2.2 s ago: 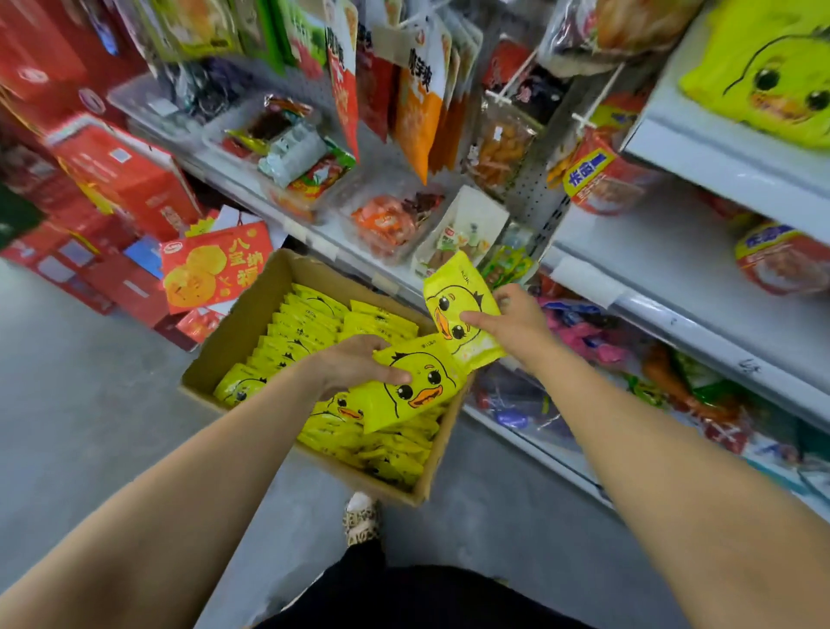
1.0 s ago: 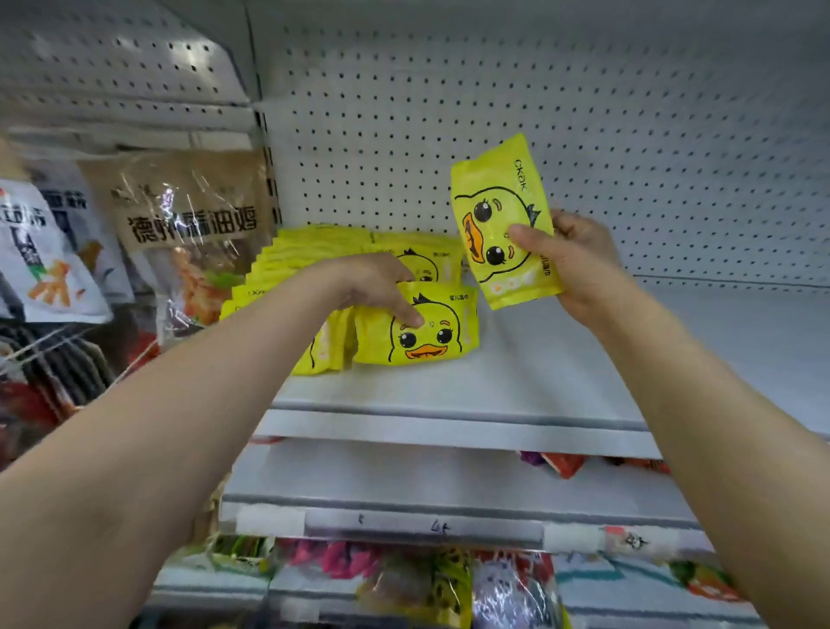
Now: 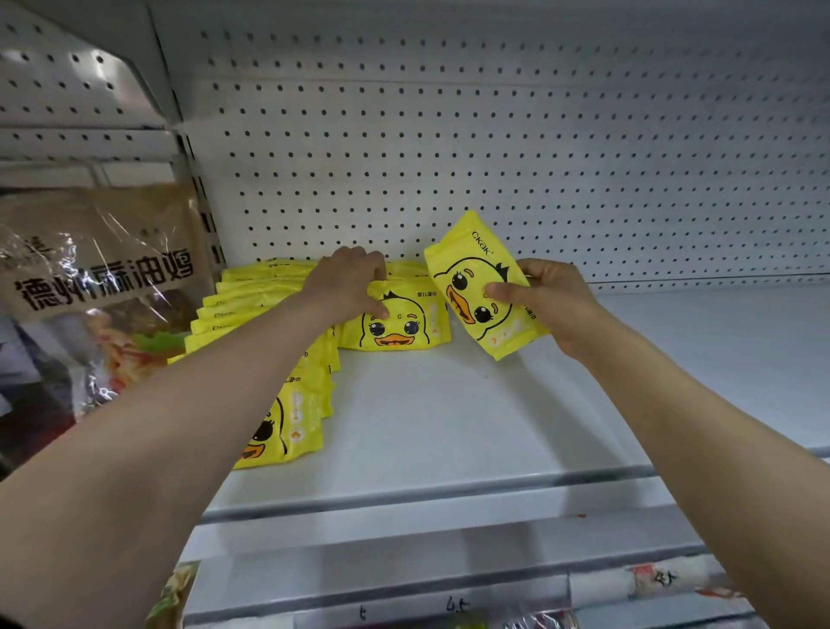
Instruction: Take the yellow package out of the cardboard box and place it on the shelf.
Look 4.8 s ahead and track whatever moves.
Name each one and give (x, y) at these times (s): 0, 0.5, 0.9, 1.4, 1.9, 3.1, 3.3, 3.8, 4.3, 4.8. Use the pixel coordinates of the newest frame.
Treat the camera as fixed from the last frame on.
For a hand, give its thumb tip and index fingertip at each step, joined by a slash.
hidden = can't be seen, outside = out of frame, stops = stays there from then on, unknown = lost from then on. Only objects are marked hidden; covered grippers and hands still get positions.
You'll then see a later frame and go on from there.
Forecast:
yellow duck wipes pack: (484, 288) (414, 335) (394, 332) (401, 325) stops
left hand: (389, 316)/(381, 278) (393, 336)/(389, 299) (364, 319)/(354, 283) (386, 424)/(352, 356) outside outside outside outside outside outside
right hand: (485, 293)/(490, 279) (413, 337)/(413, 315) (393, 326)/(403, 287) (428, 389)/(424, 326) outside outside outside outside outside outside

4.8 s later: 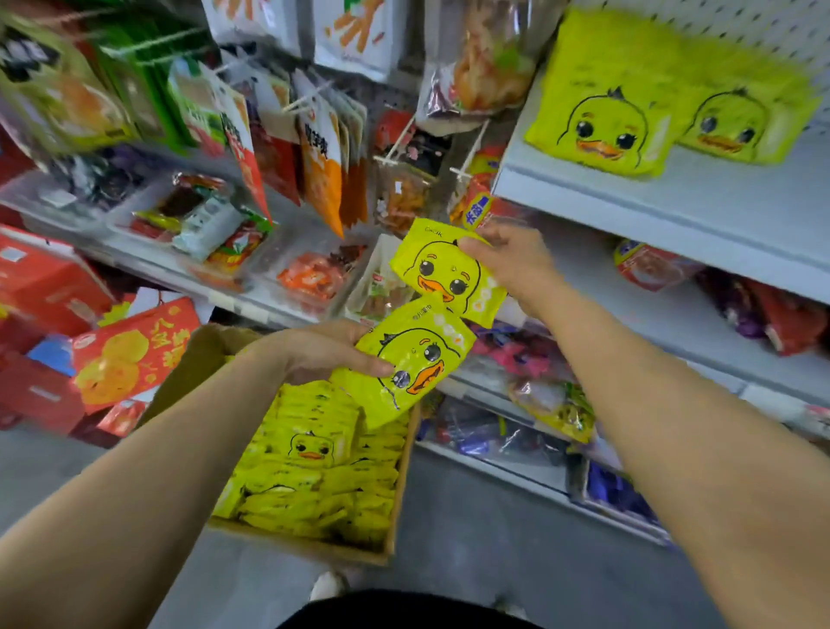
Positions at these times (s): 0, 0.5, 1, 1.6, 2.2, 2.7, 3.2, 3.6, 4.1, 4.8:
yellow duck wipes pack: (407, 361) (703, 332) (779, 209) (732, 135) hidden hidden hidden hidden hidden hidden
yellow duck wipes pack: (449, 271) (829, 187) outside outside (765, 143) (734, 145) (741, 136) stops
left hand: (393, 375)/(401, 356) (704, 349)/(675, 320) (800, 206)/(762, 147) (730, 128)/(741, 78) (793, 117)/(773, 93) (725, 132)/(721, 82) (778, 162)/(782, 86) (699, 255)/(647, 196) (370, 334)/(325, 291) (252, 443)/(236, 422)
right hand: (454, 240)/(466, 243) outside outside outside (779, 135)/(783, 109) (752, 140)/(778, 80) outside (744, 244)/(737, 176) (406, 332)/(395, 266) (307, 438)/(315, 413)

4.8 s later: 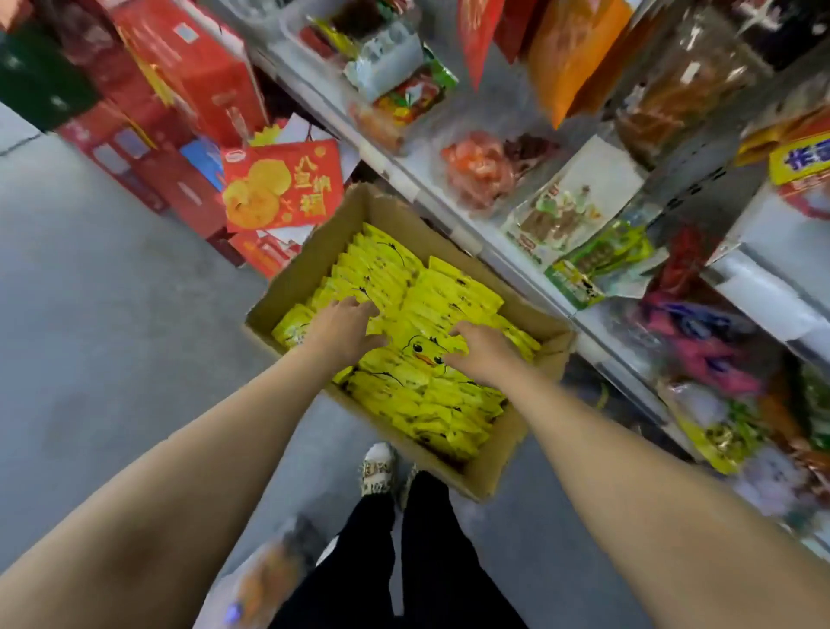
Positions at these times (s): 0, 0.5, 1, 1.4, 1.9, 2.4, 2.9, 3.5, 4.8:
yellow duck wipes pack: (300, 329) (300, 329) (330, 341) (358, 341) (451, 376) outside outside outside outside
yellow duck wipes pack: (425, 346) (425, 346) (422, 347) (436, 334) (540, 358) outside outside outside outside
left hand: (388, 342)/(374, 311) (350, 355)/(345, 323) (334, 345)/(334, 321) (364, 338)/(349, 333) (454, 332)/(440, 343) outside/(787, 448) outside outside outside
right hand: (441, 357)/(451, 333) (422, 353)/(435, 330) (429, 338)/(434, 335) (446, 307)/(452, 298) (551, 331)/(552, 341) outside outside unknown

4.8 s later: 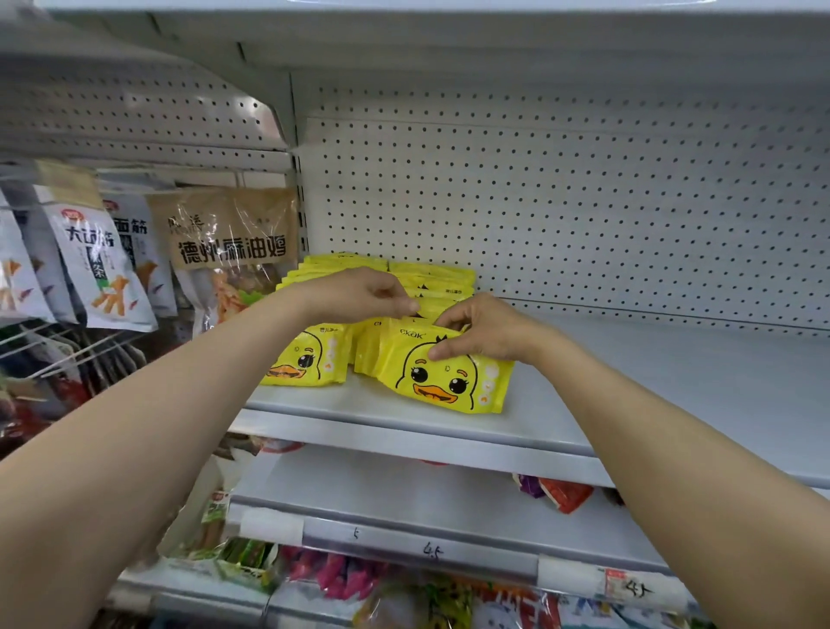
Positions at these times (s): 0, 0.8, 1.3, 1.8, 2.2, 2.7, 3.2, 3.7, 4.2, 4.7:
yellow duck wipes pack: (444, 370) (408, 364) (410, 373) stops
left hand: (419, 310)/(409, 311) (385, 355)/(378, 315) (363, 407)/(344, 352) (37, 561)/outside outside outside outside outside outside outside
right hand: (423, 355)/(433, 341) (421, 369)/(417, 317) (413, 379)/(409, 334) (128, 531)/(129, 453) outside outside outside outside outside outside

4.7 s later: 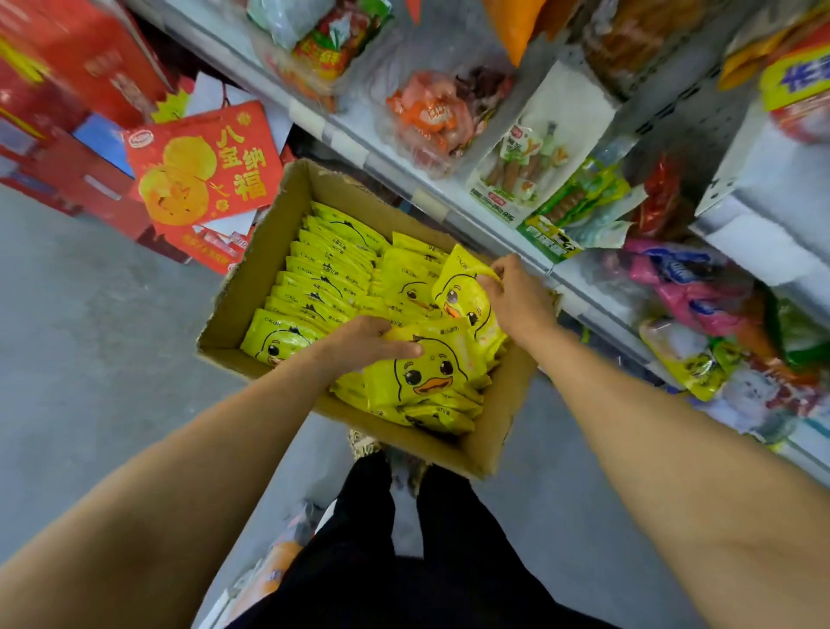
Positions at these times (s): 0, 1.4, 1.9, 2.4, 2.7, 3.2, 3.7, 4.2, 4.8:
yellow duck wipes pack: (423, 366) outside outside outside outside outside hidden hidden hidden
yellow duck wipes pack: (469, 301) hidden hidden outside outside outside outside outside outside
left hand: (424, 346)/(389, 343) outside outside outside outside outside outside outside unknown

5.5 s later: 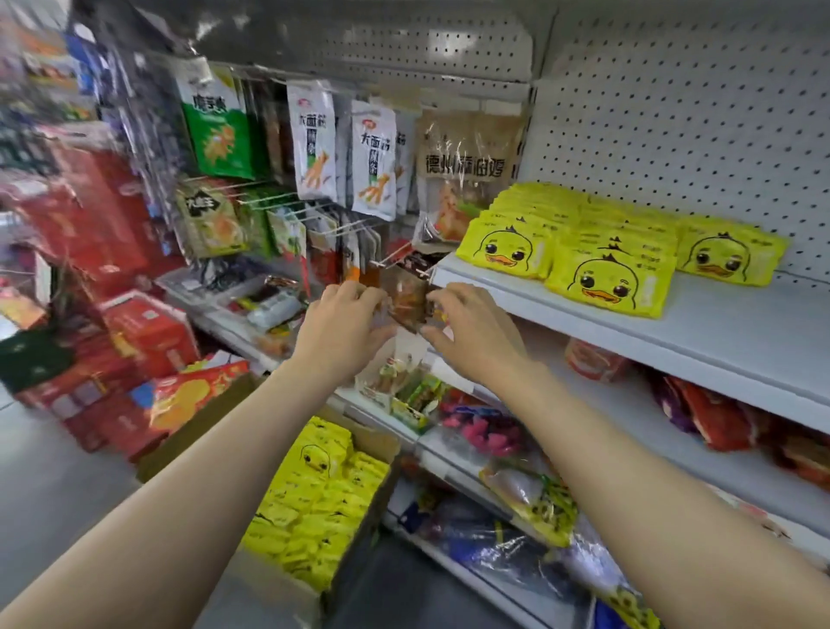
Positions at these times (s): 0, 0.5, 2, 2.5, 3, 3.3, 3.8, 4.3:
yellow duck wipes pack: hidden hidden (287, 483) (297, 470) (426, 418) (586, 398) (724, 319) (720, 289)
yellow duck wipes pack: (318, 454) (318, 454) (313, 456) (347, 436) (477, 349) (688, 313) outside outside
left hand: (394, 328)/(381, 293) (288, 356)/(287, 337) (284, 465)/(276, 469) (298, 454)/(304, 440) (420, 418)/(427, 406) (591, 403)/(596, 384) (737, 318)/(730, 301) (726, 280)/(735, 252)
right hand: (423, 325)/(430, 294) (315, 364)/(325, 352) (328, 438)/(334, 444) (337, 431)/(368, 428) (480, 358)/(496, 352) (695, 325)/(707, 320) outside outside

